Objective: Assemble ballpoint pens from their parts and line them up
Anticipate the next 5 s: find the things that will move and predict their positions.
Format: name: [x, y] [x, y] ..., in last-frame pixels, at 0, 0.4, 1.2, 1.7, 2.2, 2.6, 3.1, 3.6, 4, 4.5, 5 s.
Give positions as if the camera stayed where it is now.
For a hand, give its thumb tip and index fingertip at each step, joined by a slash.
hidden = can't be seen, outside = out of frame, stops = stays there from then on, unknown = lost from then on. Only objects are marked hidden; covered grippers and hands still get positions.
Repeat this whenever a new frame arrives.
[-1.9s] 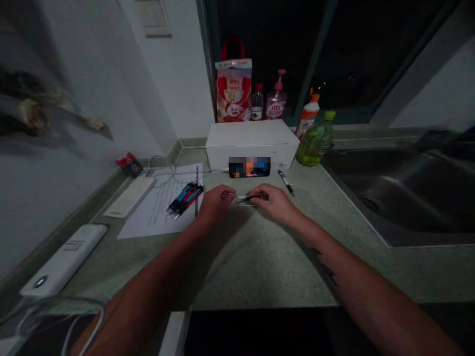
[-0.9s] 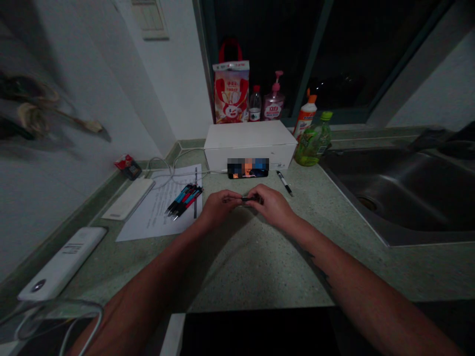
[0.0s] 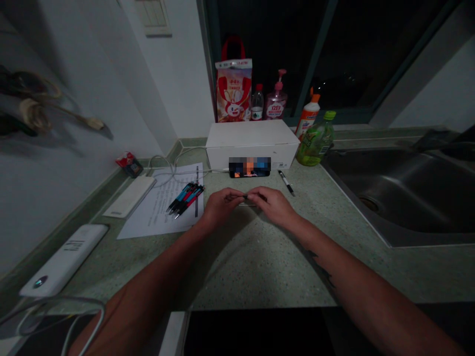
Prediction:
black pen grip section: [249, 198] [249, 196] [254, 216] stops
left hand: [242, 199]/[242, 197] [242, 198]/[241, 198] [245, 218]/[248, 218] [236, 202]/[238, 206] [228, 204]/[231, 208] [232, 206]/[237, 210] [241, 202]/[245, 204] [238, 205]/[241, 207] [237, 208]/[240, 211] [232, 193]/[237, 193] [234, 189]/[235, 189]
right hand: [248, 199]/[247, 198] [248, 200]/[247, 199] [255, 205]/[253, 206] [256, 203]/[254, 207] [256, 203]/[255, 206] [255, 204]/[254, 207] [254, 198]/[252, 196] [256, 198]/[255, 199] [256, 200]/[254, 200] [256, 198]/[254, 196] [253, 200]/[247, 196]

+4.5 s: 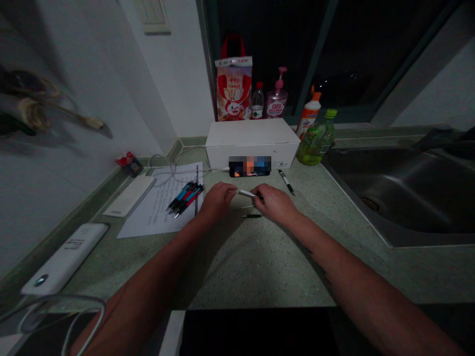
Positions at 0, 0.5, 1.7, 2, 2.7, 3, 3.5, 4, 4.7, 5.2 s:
white pen barrel with black clip: [250, 195] [248, 196] [258, 189] [267, 185] [250, 199] [256, 189] [257, 186] [256, 189] [252, 196] [251, 196]
black pen grip section: [254, 216] [254, 216] [254, 216] [254, 216] [254, 216] [254, 216] [236, 189] [235, 188] [240, 196] [241, 196]
thin pen ink refill: [247, 207] [247, 207] [251, 209] [249, 199] [243, 197] [247, 184] [250, 185] [247, 188] hidden hidden
left hand: [232, 193]/[236, 192] [233, 189]/[235, 188] [238, 208]/[239, 210] [236, 198]/[240, 201] [239, 197]/[243, 197] [244, 201]/[246, 194] [233, 193]/[237, 192] [230, 190]/[235, 190] [237, 197]/[240, 198] [236, 194]/[237, 193]
right hand: [256, 197]/[254, 196] [253, 199]/[246, 195] [258, 191]/[254, 186] [265, 188]/[259, 182] [254, 200]/[245, 199] [262, 193]/[249, 185] [266, 189]/[251, 184] [261, 191]/[248, 188] [251, 197]/[244, 197] [251, 196]/[243, 198]

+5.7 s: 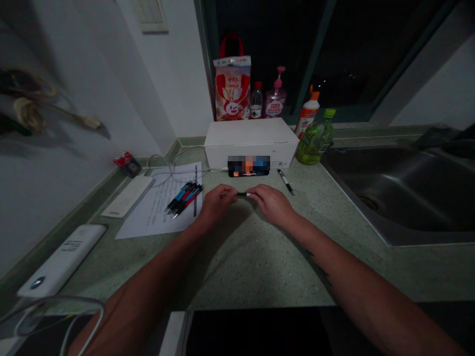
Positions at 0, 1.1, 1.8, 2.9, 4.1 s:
white pen barrel with black clip: [250, 195] [255, 196] [267, 188] [285, 175] [285, 179]
black pen grip section: [240, 195] [242, 197] [250, 202] hidden hidden
left hand: [237, 193]/[235, 193] [237, 194]/[236, 197] [250, 209]/[248, 210] [241, 200]/[242, 197] [203, 192]/[205, 192]
right hand: [250, 196]/[244, 196] [250, 197]/[243, 198] [258, 179]/[257, 170] [295, 177]/[293, 170] [276, 180]/[274, 176]

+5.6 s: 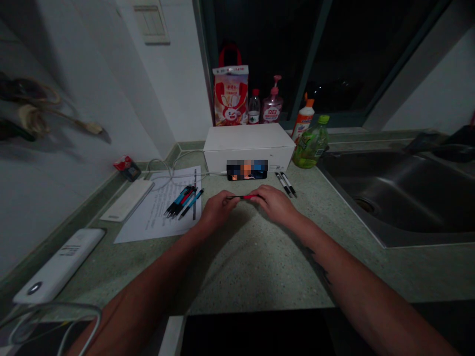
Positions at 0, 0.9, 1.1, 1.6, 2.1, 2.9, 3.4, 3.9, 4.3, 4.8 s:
black pen grip section: [237, 198] [237, 204] [235, 205] [232, 204] [224, 197] [238, 212] [238, 212] [238, 212] [238, 212] [233, 207]
thin pen ink refill: hidden hidden hidden [242, 202] [237, 195] [248, 210] stops
left hand: [237, 200]/[236, 201] [237, 200]/[237, 211] [241, 206]/[243, 205] [240, 203]/[241, 207] [228, 199]/[231, 199] [240, 207]/[243, 201] [237, 205]/[241, 203] [234, 205]/[237, 204] [234, 205]/[237, 205] [236, 210]/[239, 212]

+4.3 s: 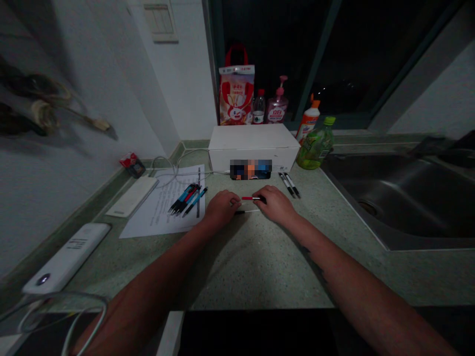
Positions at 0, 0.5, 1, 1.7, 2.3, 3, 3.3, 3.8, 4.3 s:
black pen grip section: [240, 212] [236, 206] [232, 201] [230, 207] [242, 198] [249, 196] [250, 198] [250, 198] [257, 199]
thin pen ink refill: [251, 211] [251, 211] [247, 198] [247, 209] stops
right hand: [255, 200]/[253, 198] [249, 200]/[248, 200] [259, 197]/[256, 199] [260, 207]/[257, 210] [248, 207]/[243, 201] [251, 198]/[249, 197] [247, 202]/[246, 195] [247, 201]/[244, 195] [251, 203]/[248, 201]

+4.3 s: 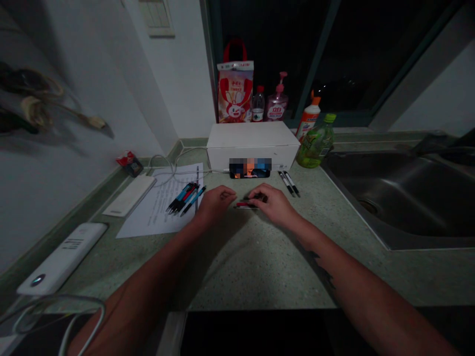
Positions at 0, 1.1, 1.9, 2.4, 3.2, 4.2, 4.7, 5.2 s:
black pen grip section: [257, 198] [252, 200] [249, 196] [251, 200] [249, 194] [254, 203] [255, 223] [255, 223]
left hand: [234, 198]/[234, 198] [239, 201]/[240, 200] [242, 200]/[241, 198] [246, 203]/[243, 202] [243, 199]/[241, 198] [243, 209]/[245, 209] [231, 206]/[233, 209] [226, 208]/[229, 211]
right hand: [250, 202]/[247, 200] [249, 203]/[250, 202] [247, 200]/[246, 194] [250, 194]/[248, 201] [248, 198]/[248, 196] [250, 199]/[253, 205] [259, 207]/[258, 212] [259, 207]/[258, 211]

